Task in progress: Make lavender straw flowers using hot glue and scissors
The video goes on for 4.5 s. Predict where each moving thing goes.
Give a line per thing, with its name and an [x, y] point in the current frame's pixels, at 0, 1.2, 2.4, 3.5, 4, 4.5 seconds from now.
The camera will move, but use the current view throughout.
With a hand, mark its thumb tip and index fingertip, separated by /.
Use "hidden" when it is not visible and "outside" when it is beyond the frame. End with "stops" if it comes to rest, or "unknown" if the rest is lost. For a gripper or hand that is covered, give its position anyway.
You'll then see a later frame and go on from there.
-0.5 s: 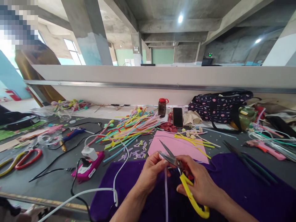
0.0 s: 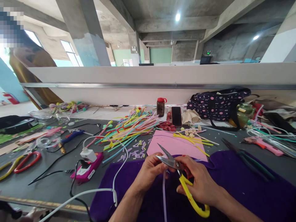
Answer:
lavender straw flower with long stem: [164, 187] [164, 188] [163, 188] [155, 187] stops

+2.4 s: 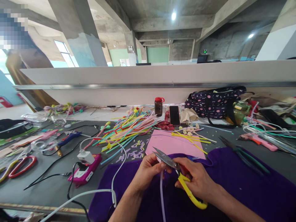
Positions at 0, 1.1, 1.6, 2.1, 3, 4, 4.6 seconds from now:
lavender straw flower with long stem: [161, 187] [154, 187] [153, 186] [154, 186] [152, 186] [149, 189] [158, 187]
scissors with red and yellow handles: [179, 173] [181, 173] [181, 173] [181, 172] [196, 169] [218, 171] [215, 174]
left hand: [166, 165]/[168, 167] [164, 166]/[163, 169] [164, 166]/[164, 169] [164, 167]/[163, 168] [160, 157]/[162, 166] [160, 155]/[163, 159] [164, 156]/[162, 159]
right hand: [177, 185]/[173, 164] [181, 187]/[175, 166] [179, 185]/[174, 164] [177, 185]/[174, 164] [193, 177]/[188, 158] [218, 176]/[215, 161] [214, 174]/[209, 167]

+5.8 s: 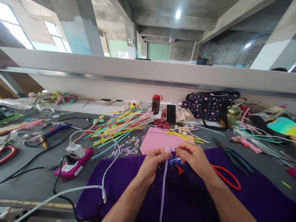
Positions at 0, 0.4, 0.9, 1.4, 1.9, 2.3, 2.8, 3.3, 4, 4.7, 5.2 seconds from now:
lavender straw flower with long stem: [164, 183] [164, 184] [162, 185] [158, 186] [158, 186] [158, 186] [160, 184] [161, 183] [161, 183] [161, 182] [161, 181]
left hand: [170, 155]/[168, 158] [171, 158]/[168, 160] [171, 159]/[169, 161] [172, 160]/[170, 162] [172, 162]/[171, 163] [172, 161]/[170, 162] [172, 158]/[171, 161] [173, 161]/[174, 163] [174, 162]/[173, 165] [173, 158]/[173, 163] [170, 153]/[168, 156]
right hand: [175, 152]/[174, 154] [177, 151]/[173, 149] [176, 153]/[170, 150] [179, 155]/[169, 148] [180, 157]/[168, 154] [180, 158]/[169, 154] [182, 147]/[172, 146] [179, 151]/[170, 149] [175, 153]/[170, 153] [180, 146]/[171, 146] [168, 163]/[166, 162]

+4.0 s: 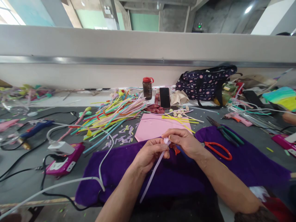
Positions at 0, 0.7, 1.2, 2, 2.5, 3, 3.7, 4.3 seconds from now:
lavender straw flower with long stem: [155, 169] [155, 168] [155, 168] [172, 166] [160, 172] [150, 175] [151, 165] [150, 169]
left hand: [168, 146]/[167, 150] [167, 143]/[167, 148] [162, 140]/[160, 143] [161, 140]/[159, 146] [148, 131]/[146, 137] [148, 135]/[147, 138] [148, 132]/[148, 136] [143, 134]/[142, 137]
right hand: [169, 138]/[163, 138] [174, 130]/[164, 131] [160, 149]/[160, 148] [162, 145]/[163, 152] [164, 143]/[161, 144] [169, 136]/[166, 136] [176, 138]/[173, 141] [178, 150]/[183, 152]

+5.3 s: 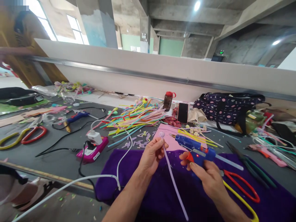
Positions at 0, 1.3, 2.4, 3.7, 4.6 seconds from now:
lavender straw flower with long stem: [172, 175] [172, 173] [171, 174] [168, 174] [168, 183]
blue hot glue gun with orange trigger: [198, 152] [191, 155] [192, 154] [198, 158] [190, 170]
left hand: [165, 141]/[163, 145] [167, 142]/[166, 145] [167, 142]/[167, 145] [162, 139]/[161, 143] [172, 151]/[173, 155]
right hand: [193, 163]/[186, 158] [186, 168]/[182, 165] [187, 167]/[184, 165] [198, 163]/[197, 167] [196, 160]/[193, 154]

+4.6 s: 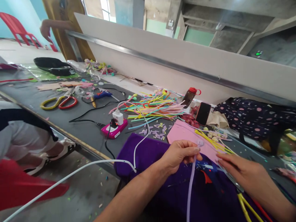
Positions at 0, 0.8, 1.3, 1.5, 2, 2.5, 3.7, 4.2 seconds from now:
lavender straw flower with long stem: [191, 180] [188, 167] [189, 167] [188, 166] [192, 171] [194, 179] [192, 179] [195, 176]
small lavender straw snippet: hidden hidden [163, 128] [166, 129] [191, 134] [195, 148] stops
left hand: [200, 149]/[198, 154] [196, 148]/[195, 153] [196, 149]/[195, 152] [195, 146]/[194, 151] [188, 136]/[187, 141] [194, 142]/[193, 146] [196, 144]/[194, 147] [197, 146]/[193, 147]
right hand: [219, 165]/[214, 158] [164, 133]/[161, 135] [166, 131]/[163, 131] [167, 130]/[165, 130] [193, 136]/[192, 138] [199, 148]/[197, 149] [200, 147]/[198, 148] [198, 148]/[195, 150]

